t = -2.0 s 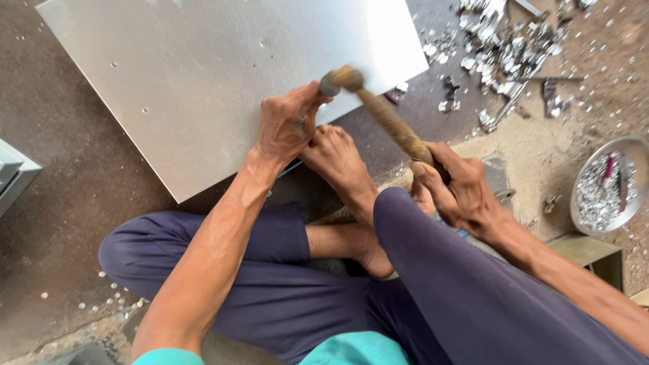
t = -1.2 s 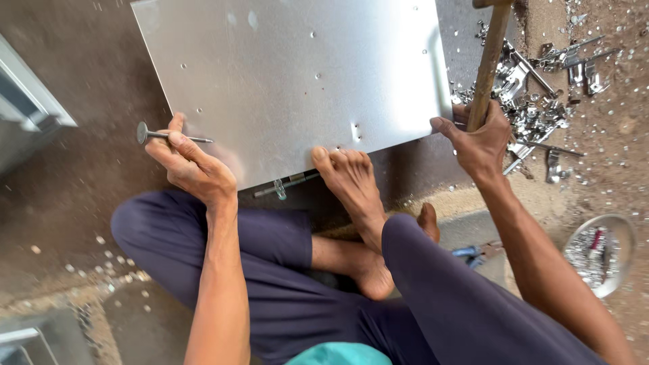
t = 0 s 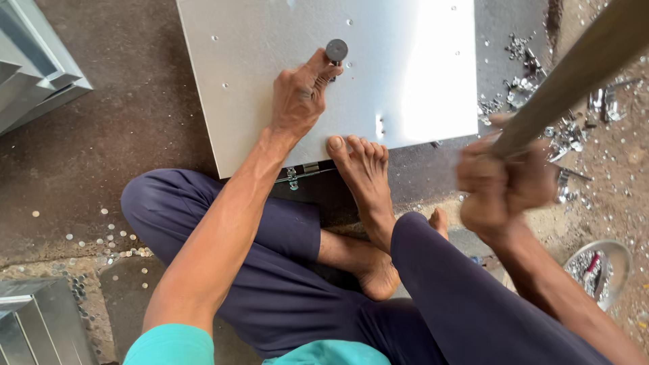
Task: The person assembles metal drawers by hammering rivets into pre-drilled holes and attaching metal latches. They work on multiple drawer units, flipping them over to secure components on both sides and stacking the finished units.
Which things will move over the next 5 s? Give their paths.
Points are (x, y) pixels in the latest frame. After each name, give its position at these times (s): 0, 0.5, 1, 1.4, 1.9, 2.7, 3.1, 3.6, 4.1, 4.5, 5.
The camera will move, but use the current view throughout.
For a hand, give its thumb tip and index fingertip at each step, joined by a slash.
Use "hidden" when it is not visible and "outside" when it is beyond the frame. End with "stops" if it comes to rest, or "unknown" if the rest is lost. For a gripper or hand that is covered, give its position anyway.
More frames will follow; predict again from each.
wooden-handled hammer: (563, 86) (420, 97) (432, 85) (456, 166) (439, 196) (460, 225) stops
flat-headed metal punch: (336, 59) (331, 57) (367, 60) (325, 53) (313, 185) hidden hidden (341, 167) stops
sliding latch bolt with hasp: (306, 171) (306, 171) (306, 171) (306, 171) (306, 171) (314, 166) (329, 201) (319, 202) (310, 202) (276, 210) (276, 210)
small metal guide bracket: hidden hidden hidden hidden hidden (348, 178) hidden hidden hidden hidden (209, 188)
left hand: (337, 71)/(335, 61) (338, 54)/(339, 54) (361, 65)/(358, 59) (320, 58)/(324, 54) (310, 180)/(308, 161) (332, 180)/(292, 147) (297, 223)/(312, 204) (304, 212)/(302, 201) (296, 203)/(296, 185) (247, 208)/(253, 185) (204, 193)/(210, 181)
right hand: (475, 153)/(469, 133) (432, 159)/(433, 146) (453, 153)/(454, 137) (457, 210)/(460, 188) (444, 164)/(444, 151) (496, 119)/(502, 118) (484, 106)/(487, 103) (490, 100)/(491, 101) (456, 123)/(456, 123) (402, 152)/(404, 146) (376, 167)/(382, 165)

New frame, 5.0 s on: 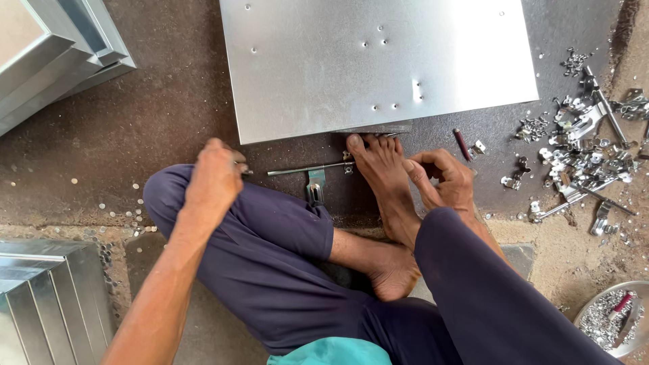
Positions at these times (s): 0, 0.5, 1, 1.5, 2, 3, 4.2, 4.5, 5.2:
galvanized metal drawer panel: (377, 36) (377, 36) (377, 36) (377, 36) (377, 36) (344, 16) outside (331, 12) (308, 57)
rectangular steel block: (380, 129) (380, 129) (380, 129) (380, 129) (380, 129) (380, 129) (382, 110) (384, 107) (383, 114)
small metal guide bracket: (241, 166) (383, 169) (379, 154) (392, 164) (395, 145) (401, 98) hidden hidden hidden
left hand: (237, 169)/(244, 159) (388, 185)/(389, 166) (387, 169)/(389, 154) (391, 180)/(391, 165) (385, 142)/(385, 136) (248, 91)/(260, 70) (344, 36)/(356, 49) (349, 65)/(344, 75) (349, 133)/(342, 124)
right hand: (407, 163)/(413, 162) (393, 160)/(394, 159) (402, 165)/(404, 157) (419, 163)/(417, 156) (406, 144)/(412, 133) (396, 100)/(410, 83) (361, 129)/(395, 102) (386, 84)/(405, 64) (346, 178)/(344, 163)

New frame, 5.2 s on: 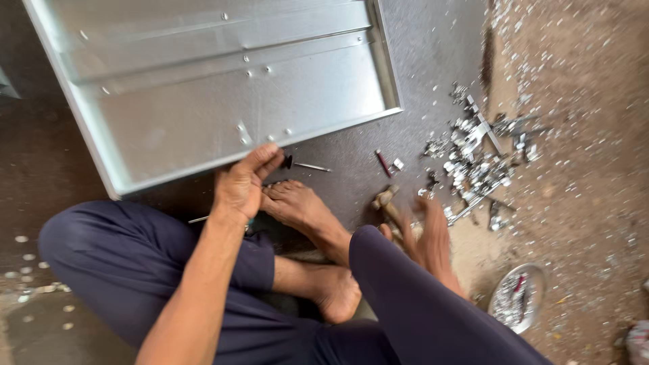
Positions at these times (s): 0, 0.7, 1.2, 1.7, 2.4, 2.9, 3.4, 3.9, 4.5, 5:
galvanized metal drawer panel: (223, 69) (229, 66) (234, 66) (243, 53) (295, 49) (302, 48) (301, 48) (306, 26) stops
wooden-handled hammer: (396, 215) (363, 128) (351, 133) (413, 57) (366, 146) (411, 200) (402, 159) (429, 203) stops
small metal latch catch: (398, 165) (398, 165) (398, 165) (398, 165) (398, 165) (398, 165) (398, 165) (391, 164) (384, 163) (385, 151)
left hand: (272, 144)/(265, 136) (265, 134)/(260, 125) (264, 133)/(251, 117) (238, 119)/(244, 123) (298, 125)/(282, 109) (291, 126)/(276, 107) (288, 123)/(272, 111) (438, 165)/(444, 162) (394, 166)/(395, 146) (389, 156)/(387, 150)
right hand: (274, 190)/(272, 175) (366, 188)/(364, 194) (274, 199)/(265, 189) (367, 125)/(391, 128) (384, 197)/(376, 197) (387, 185)/(384, 203) (388, 221)/(398, 208) (474, 171)/(479, 165) (478, 136)/(478, 137) (478, 122)/(479, 122)

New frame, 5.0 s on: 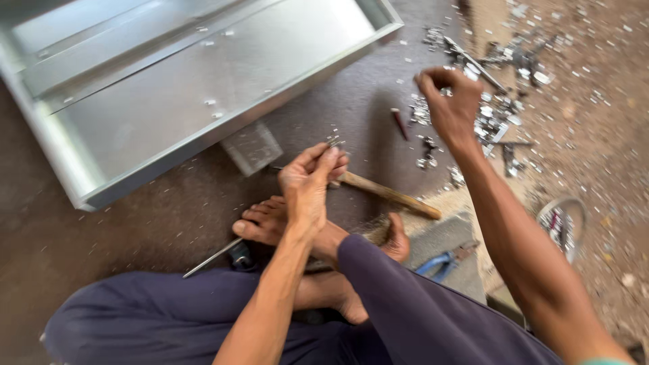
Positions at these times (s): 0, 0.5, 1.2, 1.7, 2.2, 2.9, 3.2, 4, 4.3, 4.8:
galvanized metal drawer panel: (188, 61) (188, 61) (188, 61) outside outside (206, 59) (198, 78) (211, 84) stops
wooden-handled hammer: (383, 193) (383, 193) (383, 193) (383, 193) (383, 193) (383, 193) (383, 193) (357, 182) (341, 190) (294, 155)
small metal latch catch: (335, 143) (323, 150) (300, 147) (95, 3) outside hidden hidden hidden hidden hidden
left hand: (333, 152)/(332, 144) (317, 155)/(319, 146) (226, 134)/(211, 103) outside outside (187, 142)/(195, 137) (219, 173)/(214, 167) (227, 187)/(206, 170) (233, 185)/(215, 173) (232, 187)/(204, 175)
right hand: (417, 77)/(419, 76) (346, 142)/(346, 134) (312, 147)/(304, 131) (108, 25)/outside outside (235, 116)/(238, 118) (271, 141)/(281, 113) (393, 200)/(400, 184) (377, 219)/(373, 214) (342, 185)/(342, 190)

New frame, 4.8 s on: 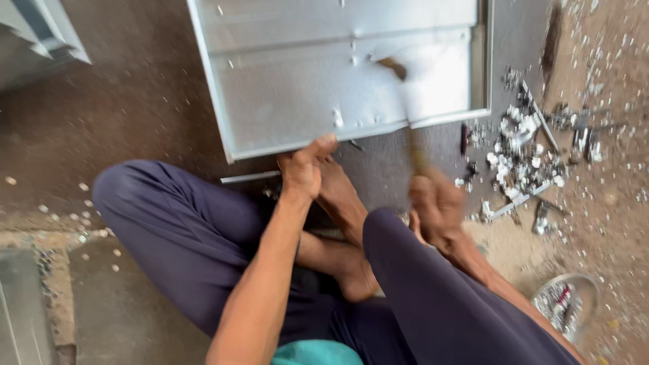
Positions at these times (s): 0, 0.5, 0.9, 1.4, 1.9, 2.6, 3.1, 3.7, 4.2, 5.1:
galvanized metal drawer panel: (347, 56) (353, 54) (387, 40) (380, 7) (390, 26) (365, 13) (368, 26) (386, 30) (458, 7) (354, 83)
wooden-handled hammer: (411, 132) (379, 156) (432, 200) hidden hidden (415, 154) (498, 174) (419, 165) (426, 177) (450, 215)
sliding latch bolt with hasp: (259, 177) (259, 177) (259, 177) (259, 177) (259, 177) (259, 177) (259, 177) (259, 177) (259, 177) (260, 194)
left hand: (327, 139)/(307, 119) (328, 141)/(314, 121) (325, 79)/(338, 77) (327, 57)/(322, 65) (275, 89)/(267, 83) (287, 77)/(262, 81) (290, 79)/(259, 92) (299, 88)/(254, 91) (330, 46)/outside (309, 197)/(318, 181)
right hand: (419, 183)/(411, 189) (410, 207)/(412, 210) (441, 212)/(460, 193) (333, 150)/(339, 109) (377, 133)/(386, 106) (422, 202)/(418, 194) (327, 139)/(321, 123) (416, 207)/(421, 209) (423, 208)/(437, 189) (513, 156)/(515, 150)

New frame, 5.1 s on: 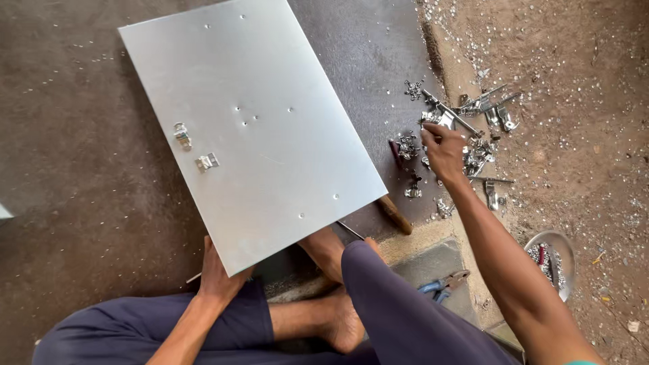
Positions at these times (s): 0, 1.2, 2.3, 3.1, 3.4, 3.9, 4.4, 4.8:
galvanized metal drawer panel: (253, 124) (252, 121) (252, 121) (252, 121) (240, 119) (206, 115) (226, 138) (227, 137)
sliding latch bolt with hasp: (197, 276) (210, 116) (215, 107) (213, 121) (196, 127) (245, 166) (294, 205) (291, 212)
small metal guide bracket: (182, 135) (169, 134) (169, 134) (169, 134) (169, 134) hidden hidden hidden
left hand: (257, 247)/(258, 230) (246, 95)/(242, 96) (227, 109)/(221, 97) (228, 109)/(224, 101) (143, 117)/(109, 112) (212, 155)/(121, 27) (233, 215)/(244, 184) (211, 192)/(228, 180)
right hand: (422, 129)/(422, 122) (376, 90)/(383, 91) (230, 75)/(237, 70) (240, 109)/(243, 85) (227, 114)/(217, 98) (250, 60)/(242, 33) (299, 140)/(267, 139) (287, 154)/(267, 165)

